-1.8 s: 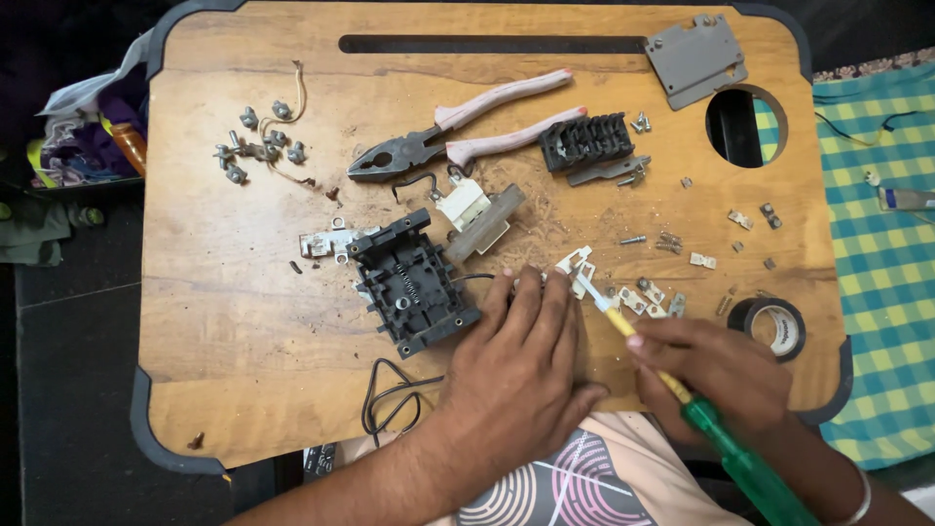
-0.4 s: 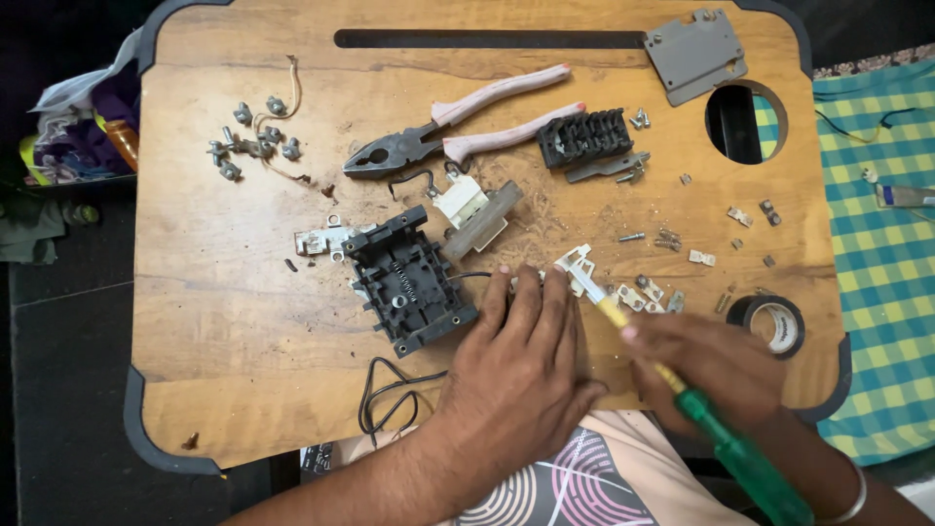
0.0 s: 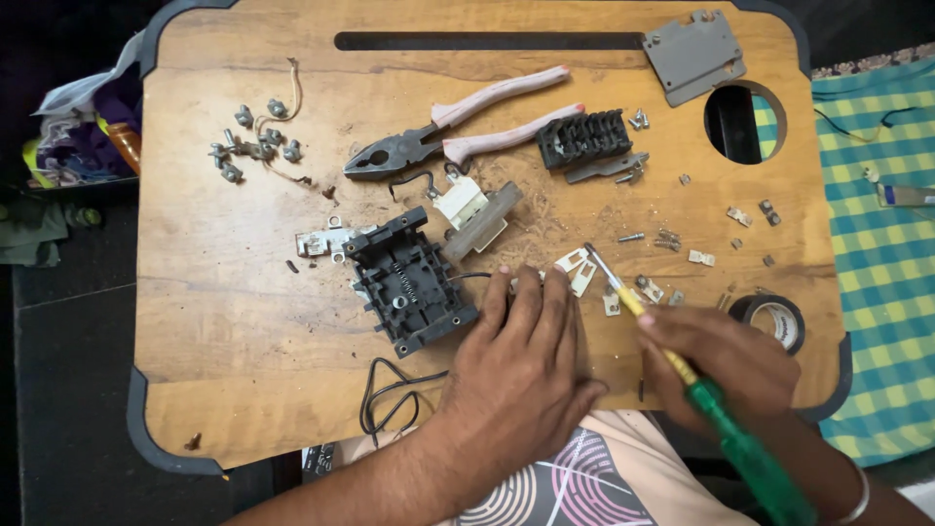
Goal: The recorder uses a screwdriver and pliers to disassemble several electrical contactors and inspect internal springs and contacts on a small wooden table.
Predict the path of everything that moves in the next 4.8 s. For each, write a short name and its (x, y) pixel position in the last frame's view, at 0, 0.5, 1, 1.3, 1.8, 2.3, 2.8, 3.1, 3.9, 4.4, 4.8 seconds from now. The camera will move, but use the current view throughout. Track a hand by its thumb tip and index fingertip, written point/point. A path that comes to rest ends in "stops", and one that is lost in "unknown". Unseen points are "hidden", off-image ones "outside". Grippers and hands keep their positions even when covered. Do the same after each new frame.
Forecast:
green and yellow screwdriver: (695, 386) (692, 386) (693, 390) (702, 384) (714, 377) (684, 379) (681, 379) (680, 385) (686, 377) (686, 367) (694, 362)
white slotted contact strip: (571, 260) (572, 258) (575, 258) (575, 258) (577, 257) (576, 239) stops
left hand: (599, 392)/(559, 293) (600, 389)/(560, 290) (600, 387)/(557, 291) (601, 387)/(556, 289) (602, 387)/(559, 286) (603, 380)/(559, 273) stops
right hand: (646, 335)/(647, 322) (647, 341)/(647, 323) (648, 337)/(649, 322) (653, 334)/(655, 317) (659, 332)/(663, 313) (635, 335)/(634, 316) (639, 332)/(633, 313) (639, 331)/(633, 322) (643, 329)/(637, 313) stops

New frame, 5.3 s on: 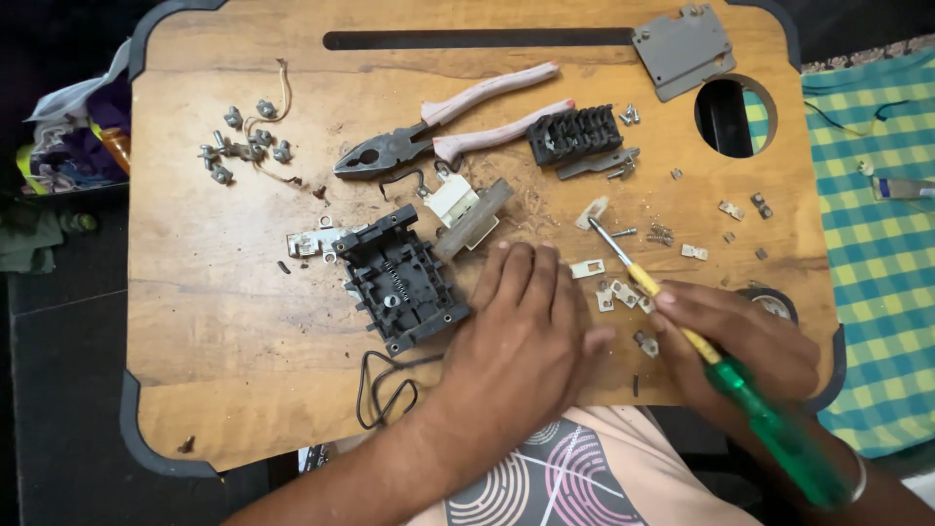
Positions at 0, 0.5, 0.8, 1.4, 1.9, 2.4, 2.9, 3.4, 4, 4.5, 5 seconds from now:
green and yellow screwdriver: (716, 364) (755, 357) (752, 352) (746, 358) (696, 353) (691, 354) (691, 354) (689, 352) (683, 352) (689, 349) (696, 342)
white slotted contact strip: (592, 213) (626, 193) (626, 193) (626, 193) (595, 213) (578, 218) stops
left hand: (606, 339)/(559, 263) (598, 252)/(597, 223) (590, 234)/(586, 217) (560, 259)/(553, 229) (638, 360)/(575, 248) (639, 367)/(565, 249) (639, 370)/(565, 251) (638, 369)/(565, 252) (647, 378)/(563, 256) stops
right hand: (652, 321)/(662, 299) (703, 297)/(720, 278) (695, 295)/(715, 277) (687, 301)/(701, 281) (645, 313)/(646, 289) (641, 322)/(640, 291) (641, 319)/(639, 290) (639, 317)/(636, 290) (635, 313)/(636, 289) (641, 319)/(635, 287) (638, 309)/(638, 281)

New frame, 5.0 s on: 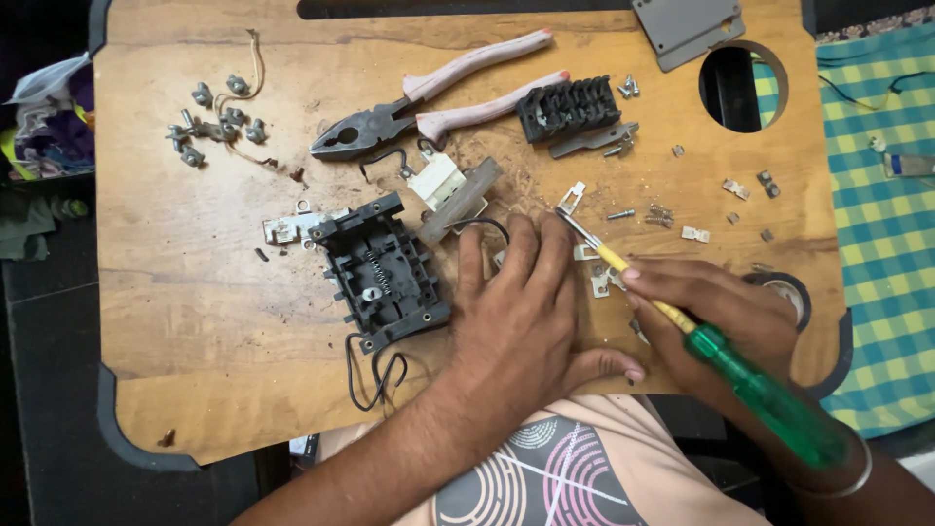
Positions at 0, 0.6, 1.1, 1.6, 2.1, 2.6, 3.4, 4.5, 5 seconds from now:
green and yellow screwdriver: (695, 333) (708, 314) (705, 316) (714, 319) (710, 318) (714, 323) (713, 328) (711, 102) (893, 235)
white slotted contact strip: (570, 199) (572, 197) (572, 198) (574, 199) (573, 199) (572, 197) (576, 199) (544, 214) (544, 214)
white slotted contact strip: (586, 251) (586, 251) (586, 251) (586, 251) (586, 251) (586, 251) (586, 251) (609, 252) (606, 216)
left hand: (643, 372)/(559, 245) (643, 370)/(560, 239) (642, 368)/(560, 241) (640, 369)/(558, 237) (639, 370)/(559, 237) (639, 368)/(560, 237) (641, 366)/(559, 241) (582, 285)/(588, 257) (593, 247)/(599, 214)
right hand: (636, 298)/(637, 269) (642, 285)/(645, 258) (639, 283)/(641, 258) (647, 292)/(650, 263) (644, 287)/(647, 258) (653, 292)/(656, 261) (645, 303)/(643, 270) (689, 95)/(712, 136) (879, 252)/(882, 229)

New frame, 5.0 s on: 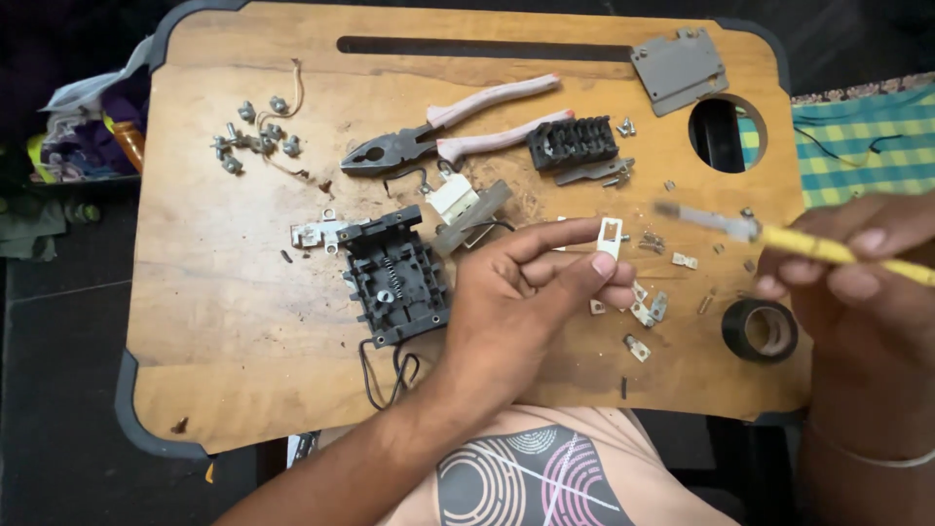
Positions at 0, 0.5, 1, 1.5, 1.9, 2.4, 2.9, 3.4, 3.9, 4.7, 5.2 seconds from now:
green and yellow screwdriver: (869, 263) (831, 307) (838, 309) (827, 291) (827, 297) (850, 297) (851, 359) (835, 364) (822, 364) (809, 391) (817, 381)
white slotted contact strip: (609, 238) (623, 251) (621, 246) (617, 250) (621, 260) (623, 259) (622, 269) (619, 260) (614, 259) (609, 259) (601, 257)
left hand: (601, 263)/(605, 234) (608, 287)/(609, 225) (604, 287)/(605, 232) (604, 289)/(604, 239) (608, 294)/(607, 235) (608, 292)/(612, 245) (620, 303)/(599, 303) (616, 300)/(605, 295) (609, 292)/(592, 291) (602, 291)/(588, 294) (598, 290)/(586, 288)
right hand: (857, 278)/(859, 257) (791, 304)/(770, 275) (814, 305)/(791, 280) (796, 301)/(773, 271) (783, 302)/(763, 276) (822, 301)/(808, 272) (822, 362)/(816, 341) (766, 349)/(770, 328) (762, 345)/(762, 322) (737, 383)/(735, 343) (753, 363)/(745, 338)

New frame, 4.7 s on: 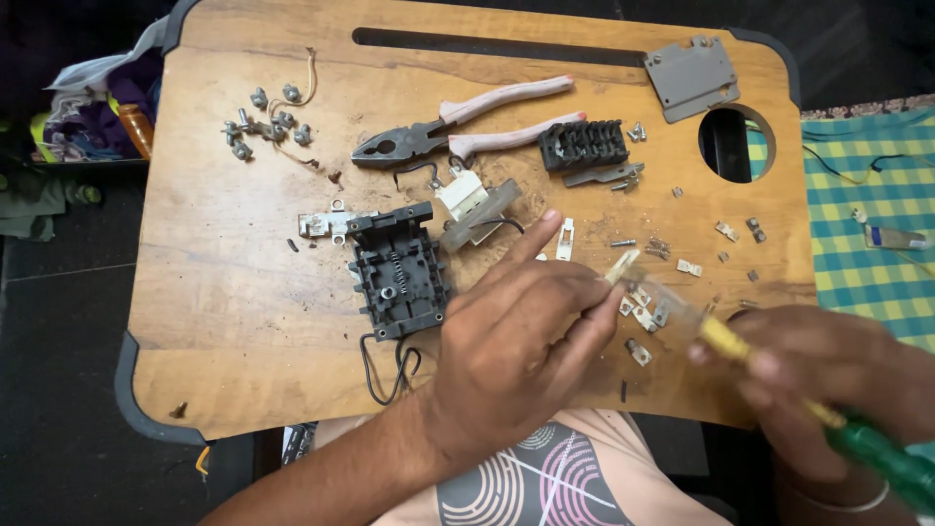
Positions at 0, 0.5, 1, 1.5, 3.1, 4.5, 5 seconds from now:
green and yellow screwdriver: (811, 405) (818, 396) (820, 397) (812, 406) hidden (656, 179) (666, 184)
white slotted contact strip: (622, 266) (614, 264) (618, 261) (613, 260) (609, 251) (351, 243) (359, 241)
left hand: (614, 297)/(601, 300) (610, 297)/(599, 294) (612, 297)/(601, 295) (606, 295)/(595, 292) (585, 280)/(574, 278) (340, 276)/(326, 254) (342, 271)/(329, 249)
right hand: (740, 394)/(740, 355) (755, 375)/(748, 350) (732, 380)/(731, 344) (753, 360)/(754, 326) unknown

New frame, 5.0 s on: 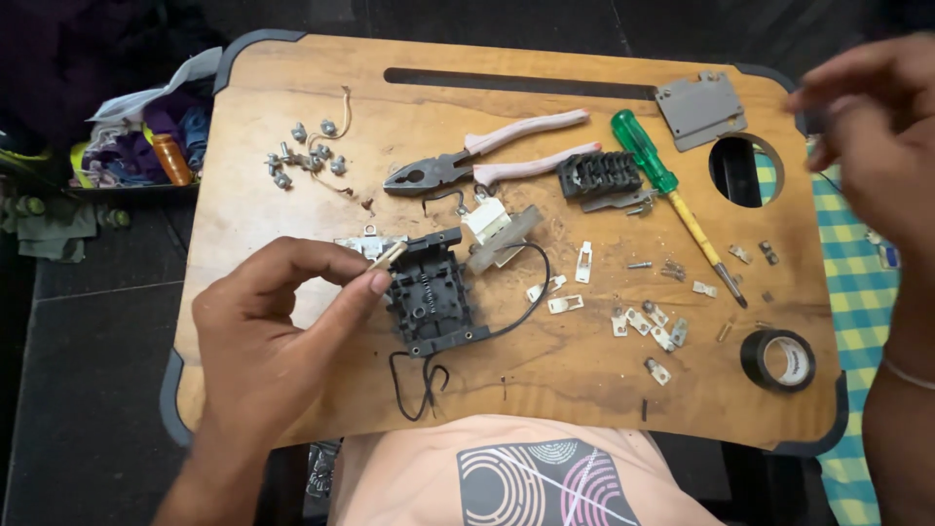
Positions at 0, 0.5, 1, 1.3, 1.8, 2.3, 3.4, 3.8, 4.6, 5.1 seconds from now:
white slotted contact strip: (389, 257) (369, 232) (275, 158) (255, 156) (337, 209) (540, 288) (639, 230) (625, 236) (657, 242) (645, 283)
flat grey notched plate: (365, 244) (365, 244) (365, 244) (365, 244) (365, 244) hidden (344, 225) (413, 220) (541, 248) (565, 279)
left hand: (374, 285)/(362, 264) (375, 264)/(358, 248) (285, 180)/(274, 187) (251, 177)/(246, 183) (334, 213)/(321, 209) (512, 307)/(494, 284) (308, 219)/(321, 250) (362, 219)/(384, 243) (497, 267)/(509, 223) (519, 303)/(543, 262)
right hand: (840, 88)/(819, 79) (763, 106)/(768, 97) (714, 108)/(713, 105) (738, 103)/(740, 111) (723, 128)/(722, 126) (570, 305)/(572, 278) (664, 234)/(670, 225) (650, 242)/(658, 232) (682, 248)/(685, 246) (667, 287)/(682, 281)

